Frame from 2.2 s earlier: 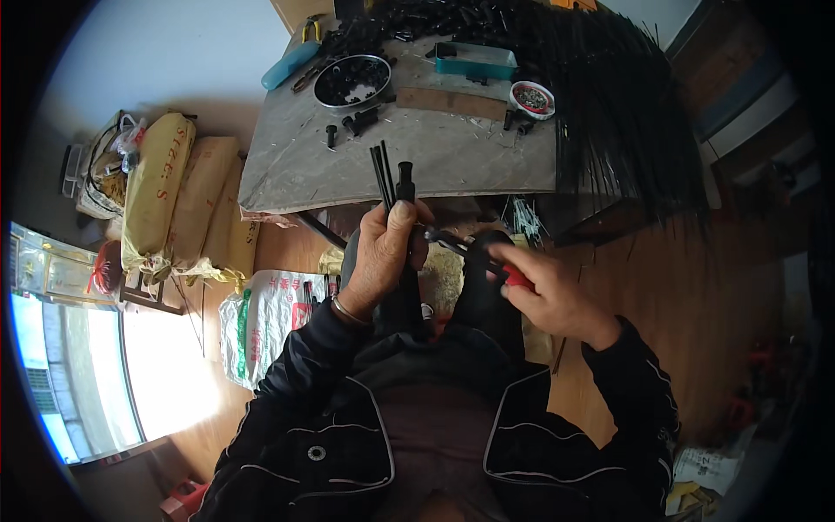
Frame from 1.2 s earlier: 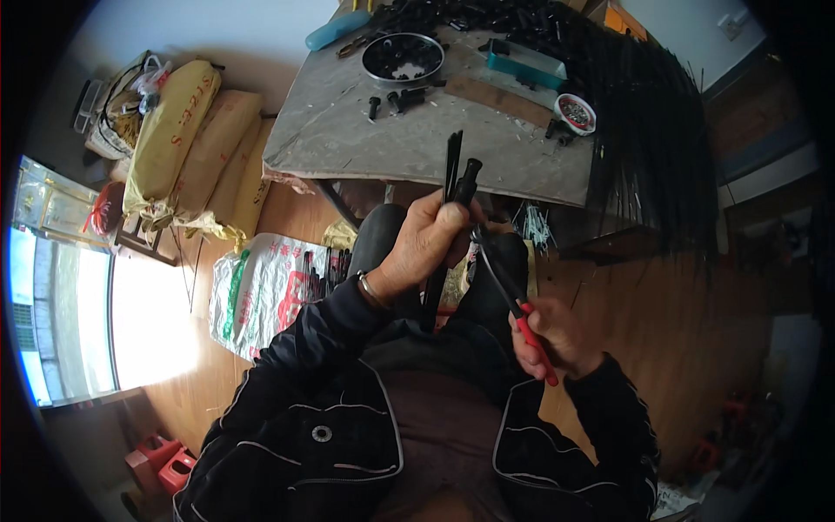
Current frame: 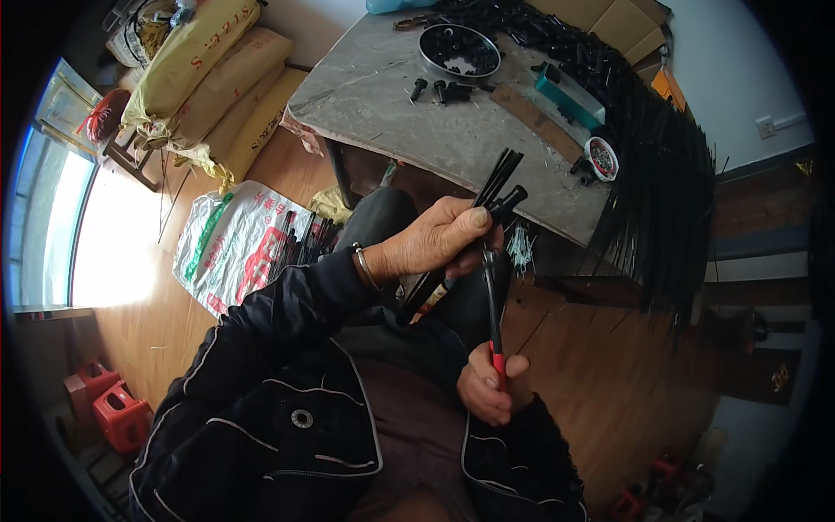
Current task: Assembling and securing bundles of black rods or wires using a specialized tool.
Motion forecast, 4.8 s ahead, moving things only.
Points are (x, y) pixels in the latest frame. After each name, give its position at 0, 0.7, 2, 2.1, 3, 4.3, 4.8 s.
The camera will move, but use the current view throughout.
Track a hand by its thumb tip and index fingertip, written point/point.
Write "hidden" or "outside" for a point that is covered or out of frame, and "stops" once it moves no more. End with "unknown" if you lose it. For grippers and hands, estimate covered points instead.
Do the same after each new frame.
red-handled pincers: (496, 333) (502, 312) (594, 134) (590, 139) (611, 130) (543, 201) (548, 222)
bundle of black rods: (454, 239) (453, 233) (449, 208) (448, 206) (461, 220) (451, 248) (448, 252)
left hand: (487, 208)/(494, 252) (489, 193)/(494, 237) (480, 165)/(480, 200) (476, 165)/(478, 198) (494, 192)/(493, 220) (481, 218)/(484, 234) (478, 220)/(492, 241)
right hand: (520, 354)/(492, 379) (494, 328)/(470, 318) (600, 152)/(607, 150) (593, 152)/(599, 151) (610, 144)/(617, 147) (508, 190)/(483, 200) (519, 196)/(503, 201)

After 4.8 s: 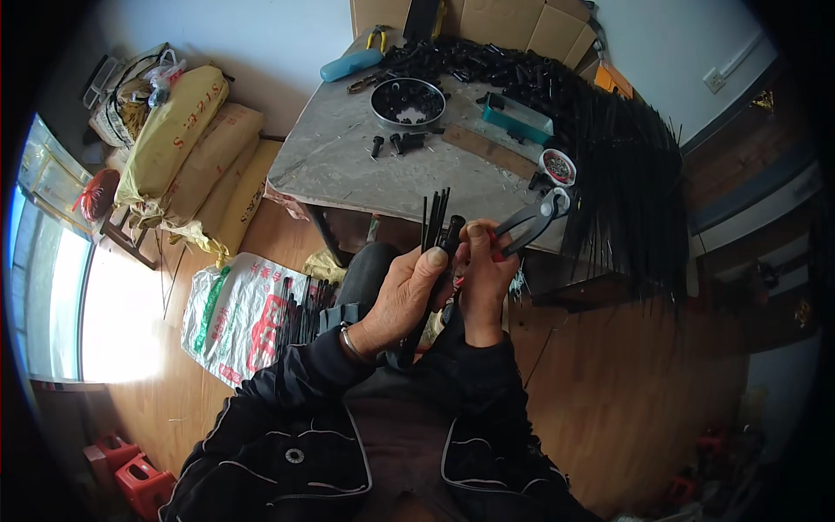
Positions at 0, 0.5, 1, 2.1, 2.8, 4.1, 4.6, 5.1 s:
red-handled pincers: (511, 236) (497, 244) (497, 243) (499, 243) (477, 327) (494, 292) (479, 185) (484, 189)
bundle of black rods: (424, 281) (418, 269) (422, 269) (421, 269) (415, 264) (426, 262) (424, 245) (404, 220)
left hand: (441, 246)/(463, 264) (435, 226)/(450, 230) (437, 229)/(453, 227) (438, 224)/(456, 240) (427, 210)/(456, 257) (446, 215)/(463, 246) (457, 200)/(450, 220) (297, 116)/(339, 137)
right hand: (479, 220)/(468, 228) (464, 241)/(453, 247) (461, 241)/(450, 244) (466, 240)/(462, 241) (463, 339)/(450, 320) (483, 310)/(486, 301) (472, 197)/(492, 189) (531, 339)/(504, 282)

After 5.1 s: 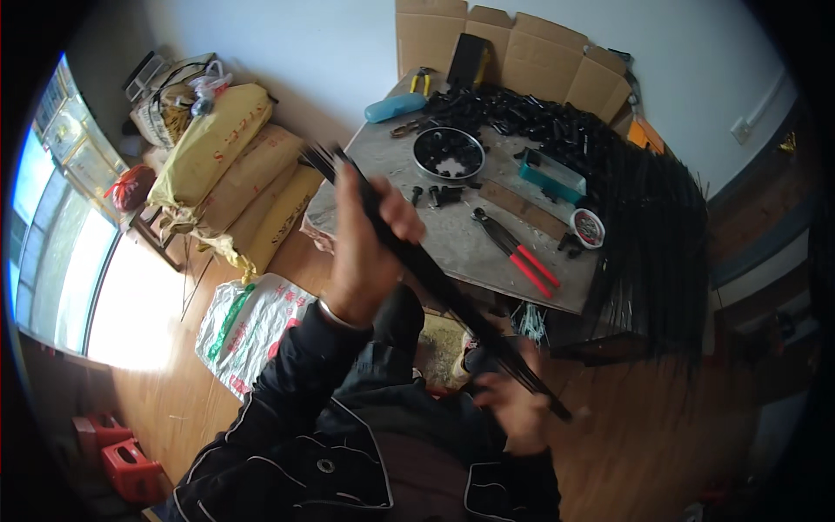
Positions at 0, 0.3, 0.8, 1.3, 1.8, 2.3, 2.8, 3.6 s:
bundle of black rods: (434, 281) (557, 371) (456, 344) (451, 351) (449, 345) (455, 338) (457, 328) (459, 330)
left hand: (340, 168)/(379, 194) (511, 375)/(515, 381) (477, 319)/(483, 315) (480, 311)/(468, 318) (487, 325)/(473, 338) (478, 267)/(486, 282) (438, 177)/(436, 170) (471, 268)/(486, 276)
right hand: (542, 398)/(523, 340) (612, 366)/(598, 367) (444, 345)/(450, 333) (460, 337)/(464, 330) (463, 344)/(465, 344) (466, 325)/(468, 323) (466, 319)/(467, 315) (458, 316)/(455, 313)

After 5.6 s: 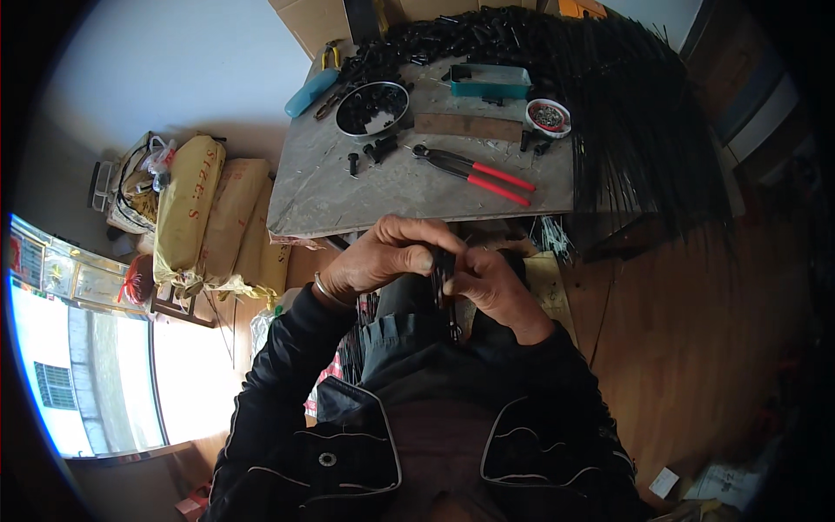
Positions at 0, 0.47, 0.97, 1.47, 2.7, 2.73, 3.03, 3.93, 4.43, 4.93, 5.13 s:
red-handled pincers: (472, 171) (472, 171) (472, 171) (472, 171) (472, 171) (472, 171) (472, 171) (472, 169) (466, 223) (458, 244) (467, 265)
bundle of black rods: (444, 287) (445, 278) (423, 273) (419, 289) (378, 289) (378, 289) (375, 282) (367, 274) (369, 271) (375, 273) (376, 275)
small black plastic cap: (441, 253) (448, 214) (414, 224) (401, 241) (367, 262) (367, 263) (369, 262) (361, 262) hidden hidden hidden
left hand: (431, 260)/(458, 241) (449, 227)/(446, 207) (428, 238)/(429, 218) (435, 264)/(423, 245) (328, 240)/(382, 265) (330, 241)/(384, 264) (333, 239)/(386, 260) (384, 237)/(398, 255) (329, 236)/(401, 253) (338, 234)/(406, 249) (343, 236)/(408, 252)
right hand: (443, 278)/(451, 283) (443, 246)/(452, 256) (442, 252)/(456, 255) (424, 275)/(435, 277) (366, 263)/(376, 230) (365, 263)/(375, 232) (382, 251)/(395, 250) (479, 179)/(489, 172) (479, 239)/(485, 219) (493, 244)/(470, 231) (471, 282)/(468, 269)

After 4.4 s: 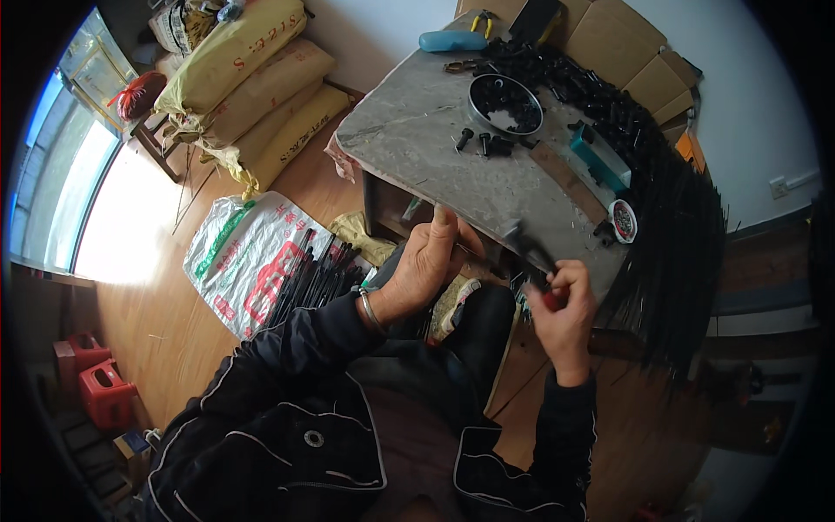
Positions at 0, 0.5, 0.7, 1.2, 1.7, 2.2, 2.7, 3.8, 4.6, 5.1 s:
red-handled pincers: (540, 268) (531, 284) (518, 302) (502, 338) (503, 351) (499, 354) (500, 350) (628, 209) (641, 218) (525, 247)
bundle of black rods: (447, 258) (451, 263) (454, 267) (450, 282) (450, 293) (459, 300) (460, 297) (454, 276) (463, 277) (450, 272)
left hand: (441, 202)/(479, 258) (450, 207)/(484, 257) (461, 215)/(487, 263) (449, 226)/(473, 276) (462, 246)/(476, 283) (474, 252)/(488, 296) (477, 248)/(483, 308) (461, 227)/(484, 276) (471, 240)/(494, 279) (454, 245)/(487, 236)
right hand: (537, 286)/(560, 277) (550, 299)/(558, 286) (510, 317)/(517, 305) (495, 354)/(486, 354) (500, 371)/(499, 363) (491, 363)/(478, 372) (490, 354)/(485, 375) (624, 221)/(630, 218) (623, 217)/(623, 222) (499, 240)/(489, 248)

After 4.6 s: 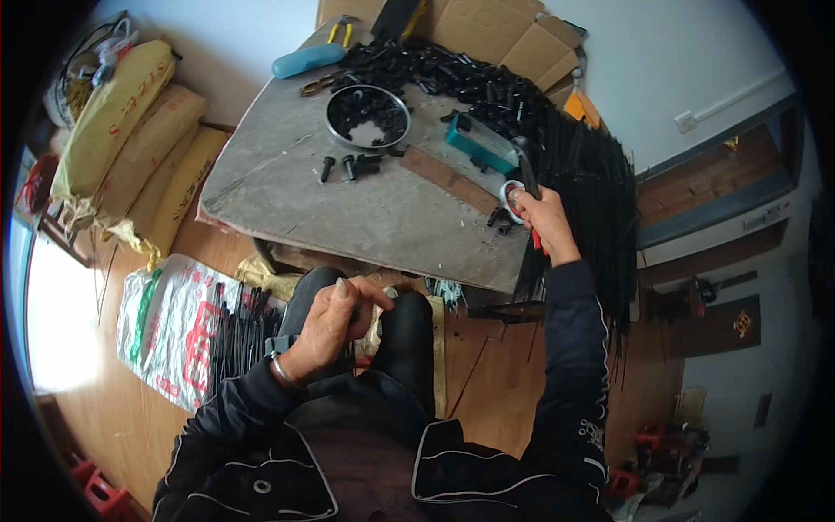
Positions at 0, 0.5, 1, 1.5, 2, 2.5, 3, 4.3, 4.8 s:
red-handled pincers: (532, 191) (405, 270) (370, 272) (349, 287) (354, 284) (354, 285) (357, 285) (403, 365) (412, 361)
bundle of black rods: (351, 320) (336, 321) (318, 326) (304, 331) (305, 330) (309, 329) (309, 331) (326, 333) (336, 326)
left hand: (344, 286)/(385, 308) (328, 297)/(362, 271) (302, 298)/(333, 262) (285, 282)/(325, 261) (285, 282)/(332, 263) (291, 282)/(335, 264) (292, 283)/(336, 266) (313, 278)/(351, 318) (327, 267)/(360, 309)
right hand: (512, 195)/(513, 199) (376, 271)/(370, 281) (341, 264)/(342, 270) (321, 280)/(324, 291) (327, 282)/(329, 291) (328, 281)/(329, 291) (332, 281)/(332, 290) (377, 374)/(376, 375) (392, 366)/(390, 365)

